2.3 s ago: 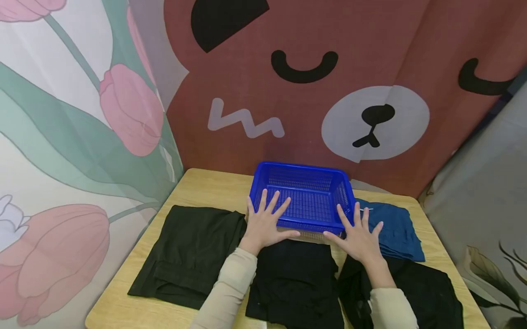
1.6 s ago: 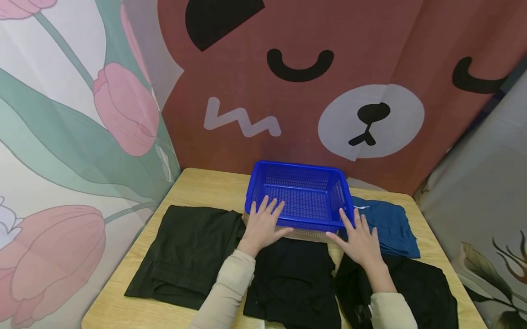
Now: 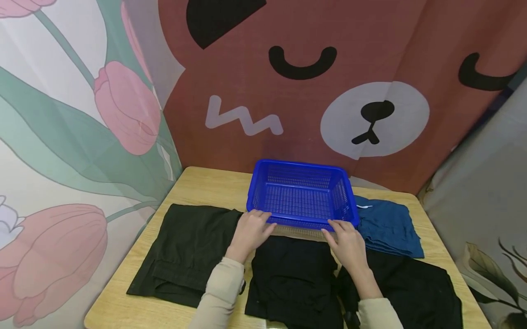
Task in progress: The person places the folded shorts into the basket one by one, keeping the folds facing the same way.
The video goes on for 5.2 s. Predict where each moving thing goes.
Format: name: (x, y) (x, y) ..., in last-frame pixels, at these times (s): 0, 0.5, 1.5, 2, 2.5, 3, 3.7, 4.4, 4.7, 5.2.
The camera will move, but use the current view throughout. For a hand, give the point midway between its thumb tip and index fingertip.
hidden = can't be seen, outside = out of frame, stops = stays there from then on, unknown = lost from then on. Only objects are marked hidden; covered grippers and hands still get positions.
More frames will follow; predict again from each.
dark green folded shorts: (191, 253) (191, 253) (191, 253) (191, 253) (191, 253) (191, 253) (191, 253) (196, 254) (198, 254) (203, 256)
left hand: (275, 220) (263, 219) (235, 219) (223, 222) (205, 227) (184, 228) (169, 234) (166, 237) (168, 239) (172, 249)
right hand: (328, 227) (313, 229) (275, 244) (258, 250) (248, 252) (240, 252) (241, 253) (242, 251) (241, 251) (238, 255)

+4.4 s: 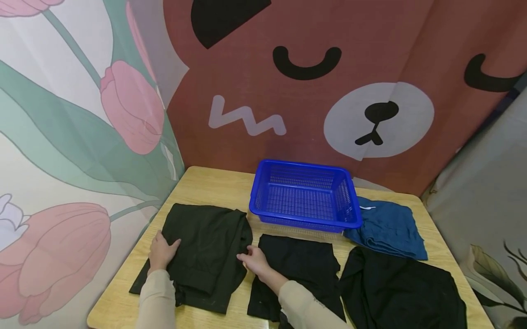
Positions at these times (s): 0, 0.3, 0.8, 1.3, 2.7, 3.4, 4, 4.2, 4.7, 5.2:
dark green folded shorts: (199, 253) (201, 253) (206, 255) (209, 262) (211, 267) (213, 264) (211, 262) (211, 260) (212, 253) (225, 249)
left hand: (169, 236) (170, 238) (175, 249) (185, 256) (185, 251) (186, 248) (183, 246) (183, 245) (185, 238) (197, 229)
right hand: (244, 251) (244, 251) (241, 255) (241, 260) (236, 261) (238, 249) (238, 247) (237, 247) (239, 242) (252, 237)

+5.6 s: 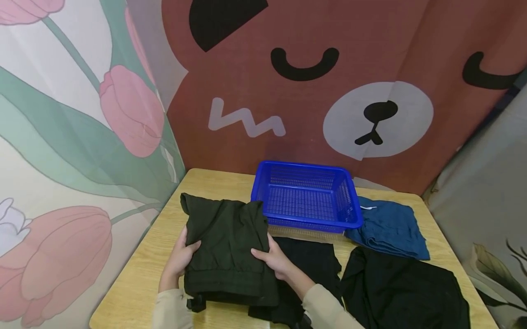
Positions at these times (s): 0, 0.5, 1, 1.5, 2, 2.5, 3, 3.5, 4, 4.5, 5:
dark green folded shorts: (227, 249) (231, 245) (239, 239) (256, 237) (275, 233) (288, 234) (295, 233) (301, 231) (304, 228) (305, 224) (305, 219)
left hand: (199, 229) (202, 226) (211, 221) (229, 216) (248, 210) (260, 209) (268, 208) (273, 205) (276, 202) (278, 197) (278, 193)
right hand: (256, 238) (260, 236) (269, 231) (287, 228) (305, 226) (318, 227) (327, 226) (332, 224) (335, 219) (336, 214) (335, 208)

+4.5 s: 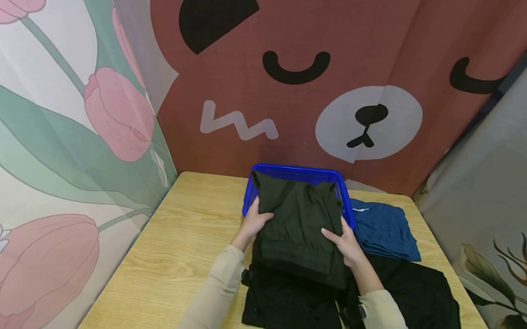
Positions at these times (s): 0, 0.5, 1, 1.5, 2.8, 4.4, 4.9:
dark green folded shorts: (298, 228) (299, 222) (299, 215) (299, 207) (302, 190) (304, 200) (304, 202)
left hand: (271, 201) (271, 197) (273, 190) (274, 183) (280, 167) (285, 206) (283, 213)
right hand: (329, 217) (329, 211) (328, 205) (327, 196) (326, 181) (331, 208) (328, 204)

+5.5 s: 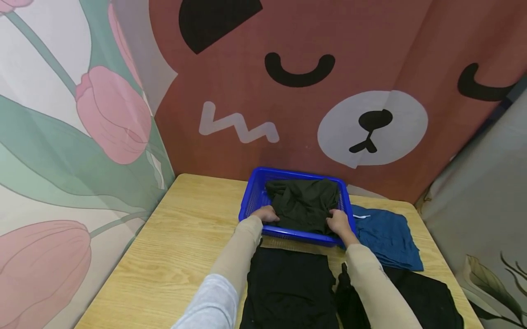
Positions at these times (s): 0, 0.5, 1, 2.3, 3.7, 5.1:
left hand: (279, 219) (278, 217) (282, 212) (279, 209) (276, 247) (252, 269)
right hand: (330, 214) (333, 216) (334, 216) (336, 225) (329, 265) (333, 282)

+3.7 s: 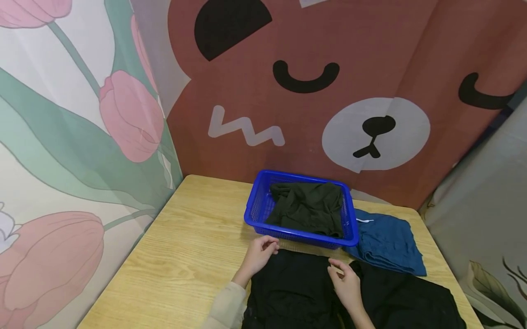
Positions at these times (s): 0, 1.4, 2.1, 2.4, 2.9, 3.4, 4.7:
left hand: (280, 244) (256, 266) (268, 273) (273, 271) (275, 271) (276, 274) (282, 271)
right hand: (332, 263) (336, 282) (323, 286) (325, 281) (315, 280) (312, 281) (317, 285)

